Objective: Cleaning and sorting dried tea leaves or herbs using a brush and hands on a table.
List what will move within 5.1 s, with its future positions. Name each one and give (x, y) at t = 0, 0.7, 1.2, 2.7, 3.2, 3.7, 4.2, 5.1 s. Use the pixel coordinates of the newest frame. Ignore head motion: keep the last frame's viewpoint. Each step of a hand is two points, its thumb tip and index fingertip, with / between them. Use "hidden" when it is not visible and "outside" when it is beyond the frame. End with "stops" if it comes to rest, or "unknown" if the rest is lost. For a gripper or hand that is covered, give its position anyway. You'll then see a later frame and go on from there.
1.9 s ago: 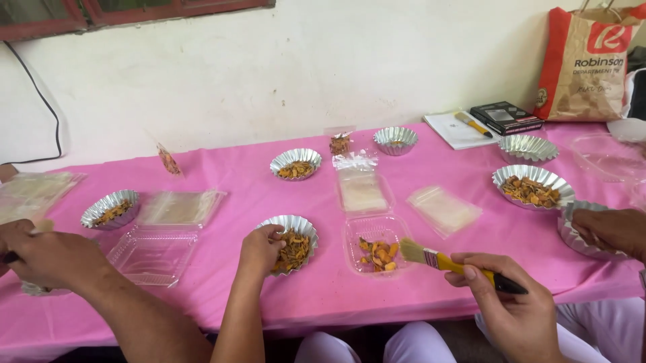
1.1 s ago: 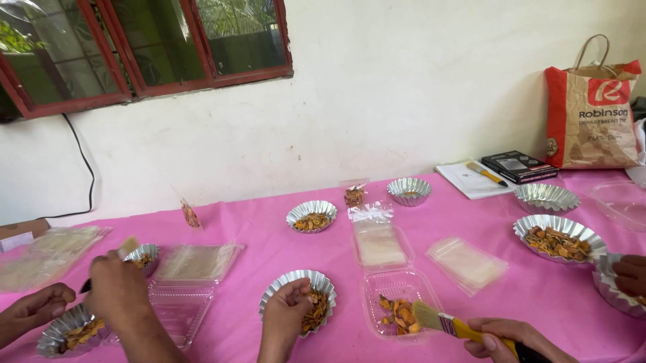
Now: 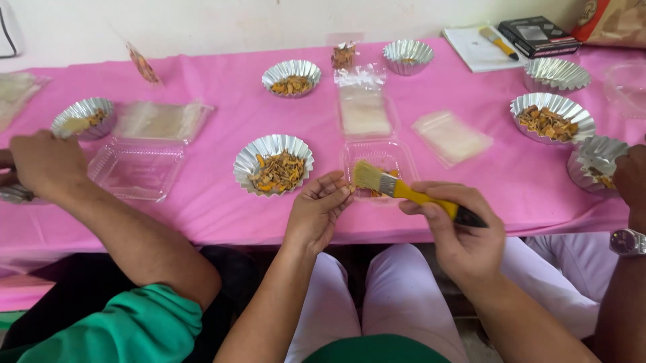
yellow-handled paintbrush: (414, 195) (401, 204) (400, 229) (387, 234) (424, 218) (425, 213) (405, 221) (405, 223)
small dried herb piece: (350, 187) (341, 183) (341, 184) (351, 202) (348, 200) (342, 195) (344, 198) (333, 197)
left hand: (345, 190)/(340, 173) (341, 187)/(329, 168) (338, 186)/(325, 167) (353, 209)/(349, 198) (346, 207)/(347, 200) (341, 204)/(341, 200) (342, 203)/(344, 199) (332, 200)/(331, 192)
right hand: (420, 205)/(421, 196) (400, 215)/(404, 204) (404, 218)/(399, 215) (384, 217)/(382, 201) (449, 219)/(444, 209) (444, 219)/(440, 205) (420, 211)/(417, 209) (424, 223)/(415, 214)

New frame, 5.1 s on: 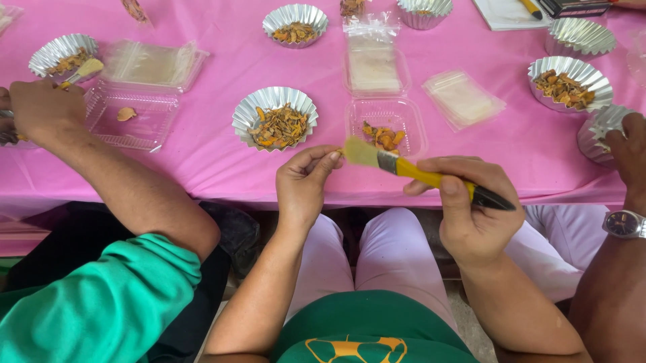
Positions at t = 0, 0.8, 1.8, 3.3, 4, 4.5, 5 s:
yellow-handled paintbrush: (422, 175) (412, 175) (436, 172) (416, 196) (485, 195) stops
left hand: (339, 154)/(338, 146) (338, 154)/(339, 148) (338, 160)/(338, 156) (345, 162)/(345, 160) (348, 128)/(360, 124) (267, 136)/(269, 128) (267, 121)/(273, 124)
right hand: (443, 176)/(432, 167) (418, 179)/(415, 171) (460, 174)/(444, 165) (437, 182)/(428, 185) (512, 181)/(501, 188) stops

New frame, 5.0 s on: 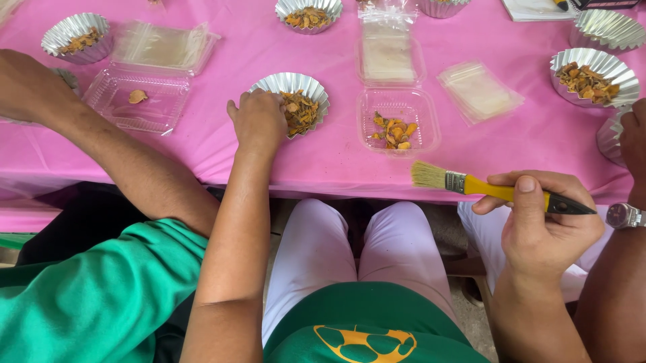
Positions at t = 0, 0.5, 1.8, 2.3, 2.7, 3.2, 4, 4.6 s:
yellow-handled paintbrush: (497, 191) (481, 184) (413, 183) (408, 180) (385, 189) (391, 195) (414, 196) (441, 196)
orange dried herb slice: hidden (293, 104) (352, 146) (350, 140) (363, 153) (382, 171) (354, 158) (360, 152)
left hand: (274, 109)/(280, 112) (290, 107)/(291, 112) (349, 152)/(352, 148) (350, 146)/(351, 143) (372, 165)/(376, 161) (378, 175)/(379, 171) (353, 161)/(358, 162) (352, 157)/(357, 154)
right hand: (523, 178)/(512, 184) (509, 176)/(497, 175) (418, 172)/(411, 175) (403, 168)/(400, 176) (383, 162)/(377, 160) (389, 169)/(383, 166) (415, 222)/(417, 195) (456, 202)/(452, 186)

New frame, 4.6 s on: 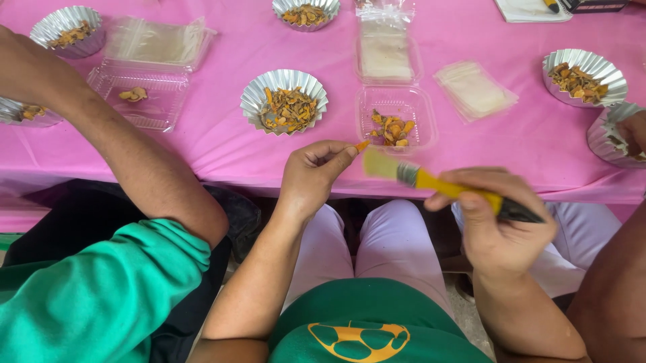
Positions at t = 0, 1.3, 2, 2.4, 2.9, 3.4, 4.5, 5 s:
yellow-handled paintbrush: (446, 188) (403, 186) (413, 178) (417, 206) (433, 189) (418, 193) (438, 218) outside
orange dried herb slice: (361, 146) (386, 164) (377, 170) (356, 147) (355, 145) (361, 147) hidden hidden
left hand: (354, 151)/(359, 148) (382, 168)/(383, 161) (376, 174)/(375, 167) (356, 151)/(357, 149) (353, 147)/(355, 146) (358, 148)/(361, 148) (384, 113)/(374, 120) (324, 91)/(319, 102)
right hand: (462, 192)/(457, 178) (399, 172)/(399, 164) (409, 170)/(412, 162) (427, 201)/(418, 195) (431, 196)/(433, 184) (420, 199)/(425, 189) (427, 214)/(430, 215) (593, 130)/(590, 140)

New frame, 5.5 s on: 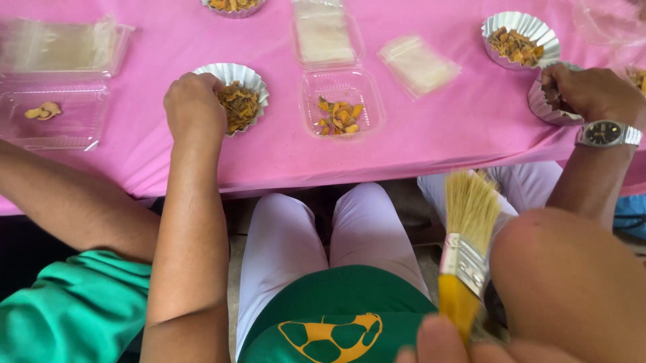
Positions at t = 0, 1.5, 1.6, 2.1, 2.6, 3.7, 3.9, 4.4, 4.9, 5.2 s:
yellow-handled paintbrush: (459, 308) (396, 237) (397, 237) (396, 231) (365, 172) (348, 202) (370, 201) (338, 221) (344, 232) (342, 223)
yellow dried herb slice: hidden hidden hidden (214, 94) (273, 149) (292, 174) (288, 174) (287, 169) (332, 202) (337, 193)
left hand: (208, 108)/(223, 93) (208, 119)/(217, 115) (207, 118)/(215, 117) (208, 100)/(218, 90) (269, 155)/(260, 129) (287, 182)/(261, 138) (283, 181)/(250, 141) (282, 179)/(250, 151) (330, 210)/(317, 186) (321, 199)/(316, 174)
right hand: (555, 69)/(557, 92) (377, 246)/(380, 237) (377, 245)/(381, 237) (380, 234)/(386, 230) (386, 170)/(383, 158) (352, 224)/(353, 214) (379, 216)/(380, 200) (343, 229)/(347, 215) (334, 207)/(330, 197) (342, 200)/(332, 186)

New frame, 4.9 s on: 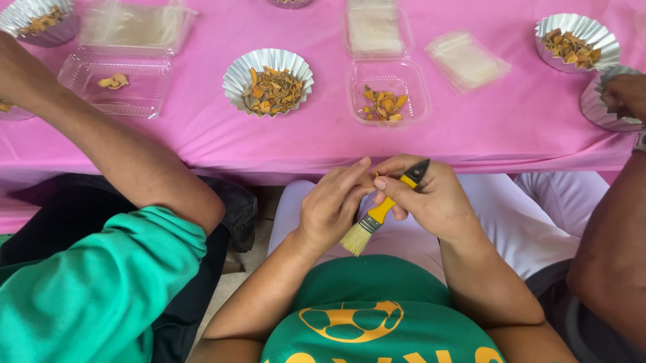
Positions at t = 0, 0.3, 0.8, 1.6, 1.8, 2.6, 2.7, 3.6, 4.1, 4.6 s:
yellow-handled paintbrush: (385, 207) (385, 198) (379, 195) (421, 188) (417, 192) (421, 186) (405, 197) (388, 205) (400, 193) (404, 194)
yellow dried herb slice: (376, 175) (382, 167) (372, 172) (346, 153) (348, 154) (347, 152) (349, 155) (353, 159) (383, 181) hidden
left hand: (374, 184)/(365, 157) (366, 172)/(362, 148) (368, 177)/(368, 170) (341, 159)/(341, 159) (342, 157)/(344, 155) (340, 158)/(343, 153) (341, 158)/(344, 154) (353, 160)/(354, 155) (380, 182)/(380, 175) (345, 163)/(351, 164)
right hand: (377, 182)/(373, 172) (386, 175)/(378, 160) (377, 181)/(371, 163) (424, 201)/(422, 186) (423, 191)/(415, 187) (427, 195)/(420, 186) (411, 195)/(407, 193) (379, 186)/(376, 173) (388, 186)/(385, 183) (421, 220)/(420, 197)

